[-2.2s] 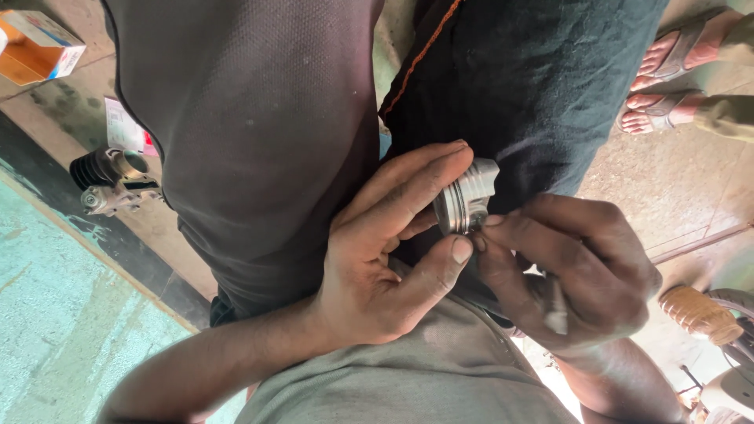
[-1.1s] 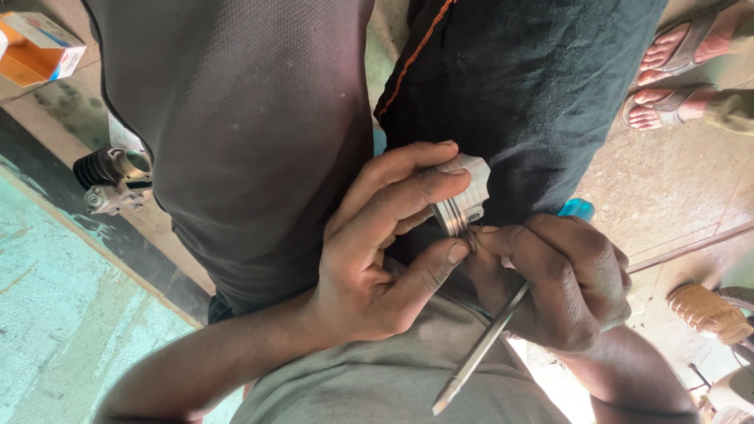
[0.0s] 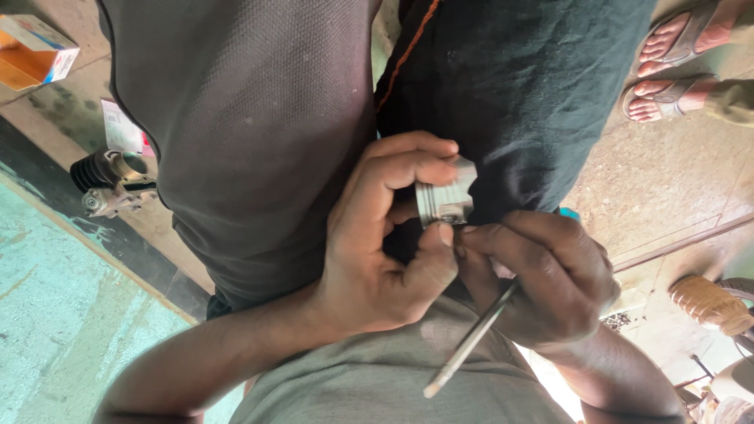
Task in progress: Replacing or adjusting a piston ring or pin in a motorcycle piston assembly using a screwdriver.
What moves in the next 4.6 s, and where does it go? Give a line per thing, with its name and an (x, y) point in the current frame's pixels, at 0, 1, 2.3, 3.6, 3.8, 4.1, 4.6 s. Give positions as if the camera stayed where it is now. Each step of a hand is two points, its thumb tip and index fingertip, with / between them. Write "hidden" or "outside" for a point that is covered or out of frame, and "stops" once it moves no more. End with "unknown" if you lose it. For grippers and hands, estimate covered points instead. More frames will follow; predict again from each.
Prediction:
silver piston: (445, 193) (467, 225) (455, 214) (457, 208) (459, 218) (436, 220) (424, 189)
flathead screwdriver with teal handle: (501, 304) (560, 250) (533, 218) (570, 211) (565, 218) (582, 195) (634, 199)
small wire circlip: (457, 228) hidden hidden (478, 222) (483, 227) (494, 207) (528, 159)
left hand: (449, 224)/(441, 175) (466, 264)/(458, 223) (452, 258)/(431, 194) (461, 259)/(436, 193) (461, 263)/(447, 192) (438, 257)/(437, 163) (444, 240)/(419, 134)
right hand: (464, 231)/(484, 230) (480, 250)/(465, 241) (475, 231)/(460, 223) (495, 227)/(494, 225) (508, 237)/(505, 234) (535, 217)/(533, 221) (560, 166)/(568, 162)

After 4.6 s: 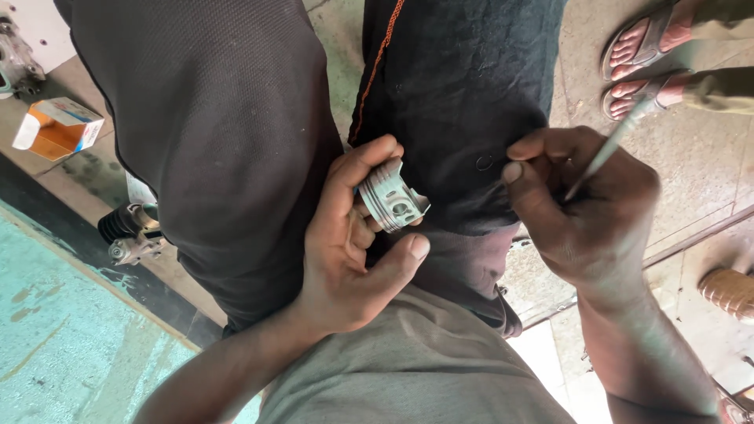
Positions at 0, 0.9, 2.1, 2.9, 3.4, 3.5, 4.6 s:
silver piston: (394, 197) (419, 205) (421, 198) (417, 204) (464, 256) (473, 265) (453, 175)
flathead screwdriver with teal handle: (580, 183) (542, 199) (526, 193) (530, 220) (591, 251) (598, 244) (587, 155)
small wire circlip: (485, 161) (442, 216) hidden hidden hidden hidden (487, 166)
left hand: (417, 239)/(383, 152) (431, 210)/(417, 176) (441, 217)/(437, 182) (424, 233)/(406, 165) (464, 303)/(436, 209) (469, 311)/(447, 227) (467, 214)/(444, 145)
right hand: (513, 163)/(519, 159) (457, 220)/(459, 224) (453, 219)/(457, 226) (475, 236)/(477, 242) (520, 254)/(507, 256) (525, 255)/(508, 258) (508, 169)/(516, 174)

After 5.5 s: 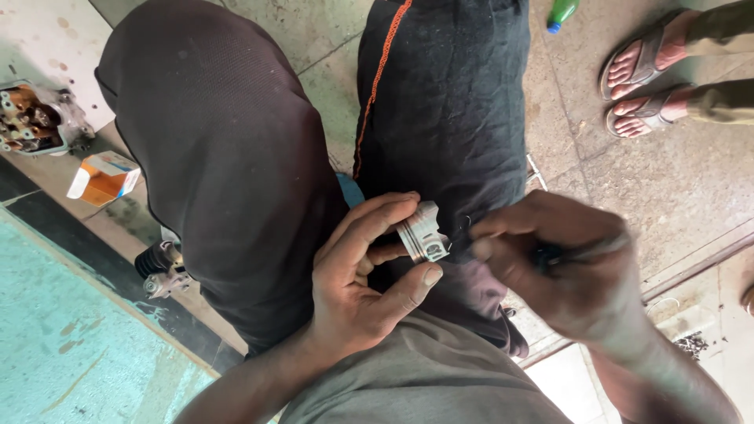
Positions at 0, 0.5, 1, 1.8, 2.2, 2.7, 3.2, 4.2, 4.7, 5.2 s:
silver piston: (423, 233) (426, 250) (406, 256) (385, 259) (392, 275) (399, 283) (384, 252) (397, 234) (383, 221) (373, 223)
flathead screwdriver with teal handle: (565, 252) (547, 229) (547, 257) (560, 130) (568, 255) (539, 234) (550, 165) (551, 231) (547, 287) (516, 302)
left hand: (434, 269)/(410, 204) (435, 291)/(416, 220) (416, 297)/(390, 223) (384, 296)/(362, 216) (375, 311)/(370, 218) (384, 320)/(381, 228) (375, 284)/(364, 207) (409, 274)/(386, 198) (392, 261)/(364, 184) (386, 262)/(351, 186)
right hand: (483, 243)/(486, 230) (471, 234)/(476, 230) (457, 272)/(458, 252) (529, 107)/(521, 92) (474, 251)/(467, 223) (456, 250)/(459, 250) (537, 160)/(547, 127) (479, 216)/(483, 210) (484, 285)/(482, 281) (601, 236)/(594, 228)

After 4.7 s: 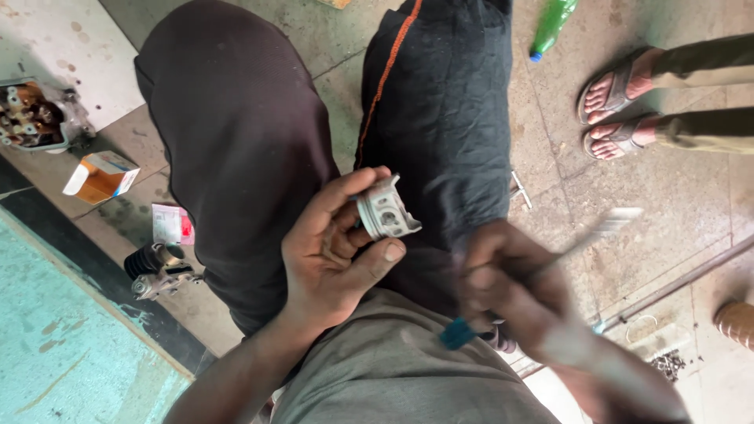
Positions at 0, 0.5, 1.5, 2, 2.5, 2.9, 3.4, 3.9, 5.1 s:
silver piston: (386, 208) (377, 209) (402, 218) (395, 221) (396, 221) (411, 220) (412, 217) (412, 221) (405, 232)
flathead screwdriver with teal handle: (536, 273) (509, 280) (455, 266) stops
small wire circlip: hidden hidden (432, 228) (421, 235) (430, 242) hidden hidden hidden (416, 253)
left hand: (394, 246)/(369, 174) (389, 247)/(358, 175) (423, 259)/(393, 194) (418, 261)/(388, 196) (420, 262)/(391, 202) (429, 247)/(403, 207) (425, 237)/(407, 206) (425, 242)/(409, 194) (416, 266)/(391, 203)
right hand: (479, 269)/(476, 267) (582, 211)/(575, 206) (455, 228)/(458, 223) (446, 245)/(454, 236) (449, 248)/(453, 233) (449, 238)/(478, 205) (447, 230)/(475, 200) (439, 233)/(462, 198) (427, 259)/(442, 256)

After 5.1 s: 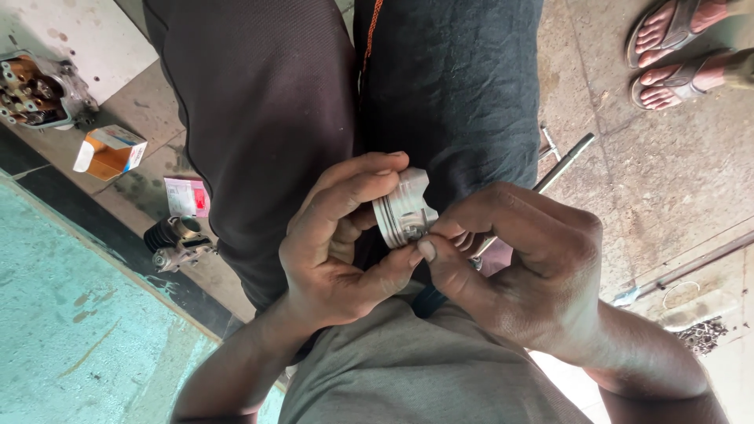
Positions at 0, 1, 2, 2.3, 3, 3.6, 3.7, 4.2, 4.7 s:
silver piston: (403, 208) (369, 206) (378, 192) (377, 194) (372, 189) (364, 187) (356, 193) (365, 194) (359, 188)
flathead screwdriver with teal handle: (488, 243) (488, 243) (488, 243) (488, 243) (488, 243) (493, 223) (509, 228) (461, 271) (448, 255)
small wire circlip: (415, 233) (390, 223) (391, 208) (387, 207) (380, 203) hidden hidden hidden hidden
left hand: (416, 247)/(386, 174) (387, 237)/(362, 158) (393, 213)/(362, 169) (388, 211)/(359, 172) (380, 212)/(360, 170) (379, 209)/(350, 144) (375, 210)/(349, 151) (377, 208)/(363, 163) (370, 200)/(362, 161)
right hand: (429, 239)/(446, 236) (406, 232)/(419, 206) (404, 198)/(424, 181) (401, 197)/(421, 186) (479, 245)/(469, 230) (442, 254)/(496, 191) (468, 245)/(501, 209) (474, 280)/(457, 227) (455, 277)/(433, 217)

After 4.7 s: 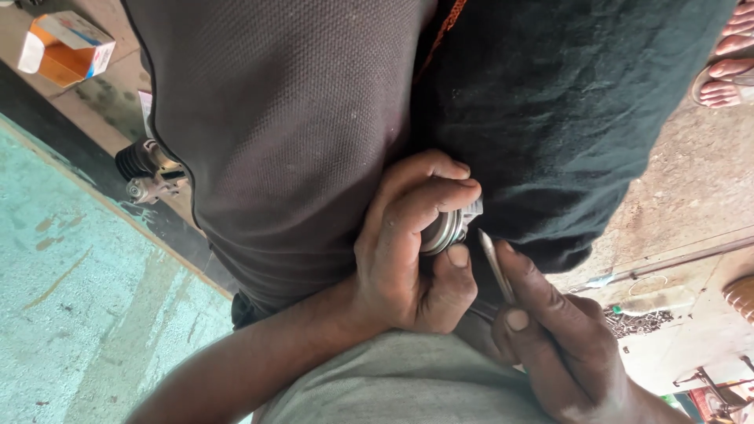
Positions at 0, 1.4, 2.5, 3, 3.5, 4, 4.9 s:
silver piston: (450, 224) (447, 217) (454, 220) (444, 217) (448, 235) (456, 214) (474, 236)
flathead screwdriver with teal handle: (509, 294) (479, 274) (488, 277) (474, 251) (685, 305) (614, 322) (612, 255)
left hand: (464, 246)/(459, 186) (456, 235)/(460, 179) (457, 233)/(464, 181) (450, 228)/(458, 178) (466, 264)/(459, 194) (471, 252)/(474, 196) (492, 276)/(487, 219)
right hand: (515, 323)/(507, 253) (497, 302)/(484, 249) (510, 306)/(494, 253) (521, 295)/(487, 246) (735, 265)/(696, 264) (596, 351)/(631, 290) (512, 246)/(522, 252)

